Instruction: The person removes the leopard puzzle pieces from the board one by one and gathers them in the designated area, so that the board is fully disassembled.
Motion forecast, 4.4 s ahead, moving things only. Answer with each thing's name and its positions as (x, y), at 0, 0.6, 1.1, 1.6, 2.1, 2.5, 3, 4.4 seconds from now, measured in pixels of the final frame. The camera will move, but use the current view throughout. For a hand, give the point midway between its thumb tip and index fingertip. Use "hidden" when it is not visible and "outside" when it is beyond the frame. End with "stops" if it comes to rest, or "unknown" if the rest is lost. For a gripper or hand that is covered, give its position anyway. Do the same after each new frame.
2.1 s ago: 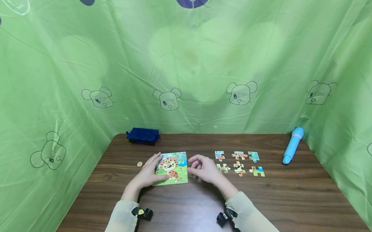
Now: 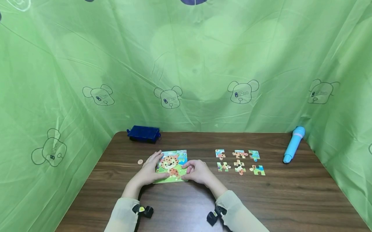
green corner puzzle piece with leopard tail: (181, 173) (181, 174) (181, 173) (182, 173) (182, 173) (182, 172) (181, 171) (253, 174)
right hand: (181, 176) (181, 176) (181, 176) (182, 175) (181, 174) (182, 172) (182, 171) (258, 174)

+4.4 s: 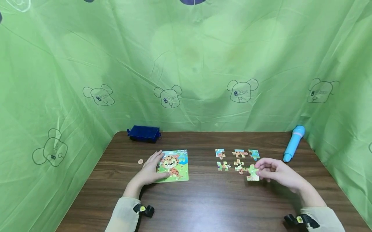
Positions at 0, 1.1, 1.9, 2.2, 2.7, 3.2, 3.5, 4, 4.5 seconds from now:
green corner puzzle piece with leopard tail: (253, 173) (262, 183) stops
right hand: (258, 173) (267, 182) (267, 184) (267, 185) (267, 185) (250, 168) (210, 164) (176, 168) (172, 174)

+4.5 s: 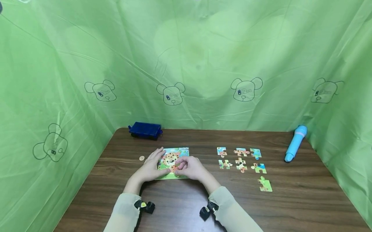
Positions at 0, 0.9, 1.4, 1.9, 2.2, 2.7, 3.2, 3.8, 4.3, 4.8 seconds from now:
puzzle piece with orange leopard body: (173, 172) (173, 172) (173, 171) (173, 171) (173, 171) (173, 170) (173, 169) (197, 166) (229, 165) (239, 172)
right hand: (174, 171) (174, 173) (174, 173) (175, 173) (175, 173) (175, 173) (175, 170) (199, 166) (234, 165) (245, 172)

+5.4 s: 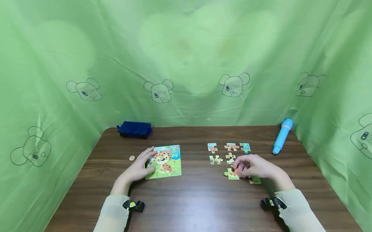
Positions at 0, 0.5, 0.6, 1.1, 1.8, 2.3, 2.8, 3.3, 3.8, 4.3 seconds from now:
right hand: (238, 173) (237, 174) (238, 174) (238, 175) (221, 167) (191, 160) (169, 163) (159, 166) (154, 169) (155, 172)

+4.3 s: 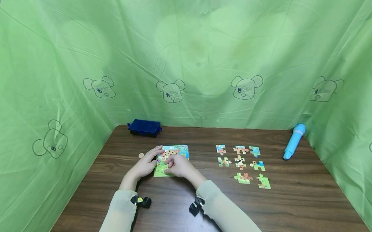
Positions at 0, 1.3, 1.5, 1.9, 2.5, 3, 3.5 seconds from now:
green grass corner puzzle piece: (162, 169) (166, 168) (172, 168) (182, 165) (215, 168) (223, 174) (225, 175)
right hand: (163, 170) (167, 167) (173, 166) (185, 165) (218, 168) (226, 174) (228, 175)

